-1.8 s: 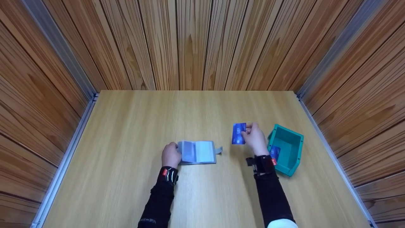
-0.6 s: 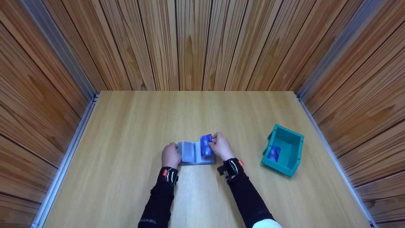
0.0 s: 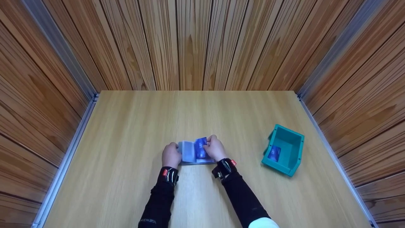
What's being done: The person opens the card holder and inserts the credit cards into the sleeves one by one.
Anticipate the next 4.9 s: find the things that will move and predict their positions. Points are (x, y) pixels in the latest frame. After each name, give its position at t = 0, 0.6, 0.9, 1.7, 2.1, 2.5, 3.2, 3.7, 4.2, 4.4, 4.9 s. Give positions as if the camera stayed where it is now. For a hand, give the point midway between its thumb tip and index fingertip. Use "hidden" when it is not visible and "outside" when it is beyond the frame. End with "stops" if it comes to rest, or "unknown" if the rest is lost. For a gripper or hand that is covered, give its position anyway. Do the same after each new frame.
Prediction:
blue credit card: (201, 148) (200, 150) (200, 151) (199, 152) (198, 152) (197, 152) (193, 152) (190, 152) stops
right hand: (209, 145) (207, 147) (207, 148) (207, 149) (206, 149) (205, 149) (201, 148) (198, 149) stops

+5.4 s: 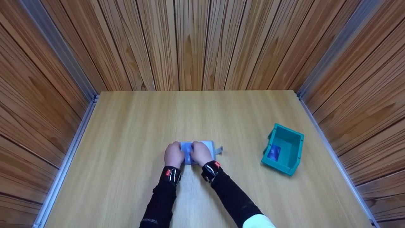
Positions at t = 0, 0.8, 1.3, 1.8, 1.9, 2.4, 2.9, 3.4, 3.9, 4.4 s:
right hand: (195, 151) (195, 150) (203, 145) (221, 140) (224, 139) (239, 136) (254, 136) (270, 135) (282, 140) (280, 148)

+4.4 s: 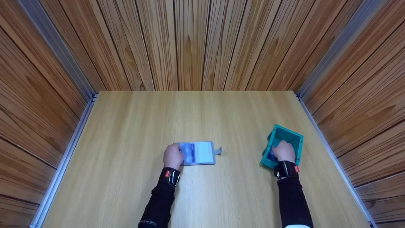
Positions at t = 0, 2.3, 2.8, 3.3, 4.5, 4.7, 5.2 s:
blue credit card: (272, 155) hidden (273, 154) (273, 153) (278, 148) (281, 147) (282, 140)

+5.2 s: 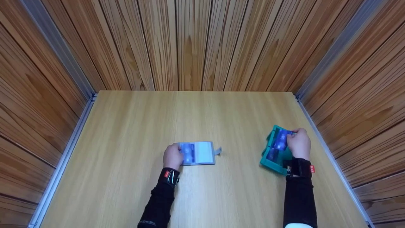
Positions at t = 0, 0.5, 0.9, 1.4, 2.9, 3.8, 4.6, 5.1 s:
blue credit card: (282, 140) (273, 136) (261, 133) (244, 136) (210, 147) (203, 148) (200, 147) (197, 146)
left hand: (184, 152) (184, 152) (184, 152) (184, 152) (187, 147) (200, 146) (199, 145) (195, 144)
right hand: (294, 133) (285, 128) (273, 126) (254, 129) (219, 140) (212, 142) (213, 140) (214, 144)

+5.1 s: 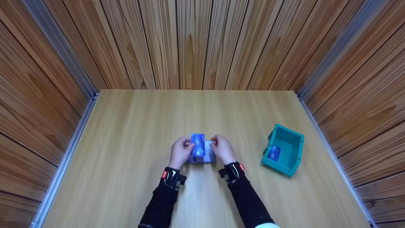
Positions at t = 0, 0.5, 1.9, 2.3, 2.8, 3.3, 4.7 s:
blue credit card: (197, 145) (194, 148) (191, 151) (192, 152) (192, 151) (194, 151) (203, 152)
left hand: (196, 143) (192, 146) (190, 150) (191, 150) (192, 149) (193, 149) (200, 150)

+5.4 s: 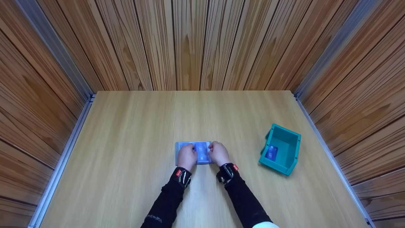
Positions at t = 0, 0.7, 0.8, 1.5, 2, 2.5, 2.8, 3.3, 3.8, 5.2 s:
left hand: (198, 152) (191, 148) (190, 148) (184, 149) (182, 150) stops
right hand: (213, 151) (213, 151) (213, 151) (213, 151) (213, 151) (213, 151) (213, 150) (210, 145) (208, 143) (208, 143)

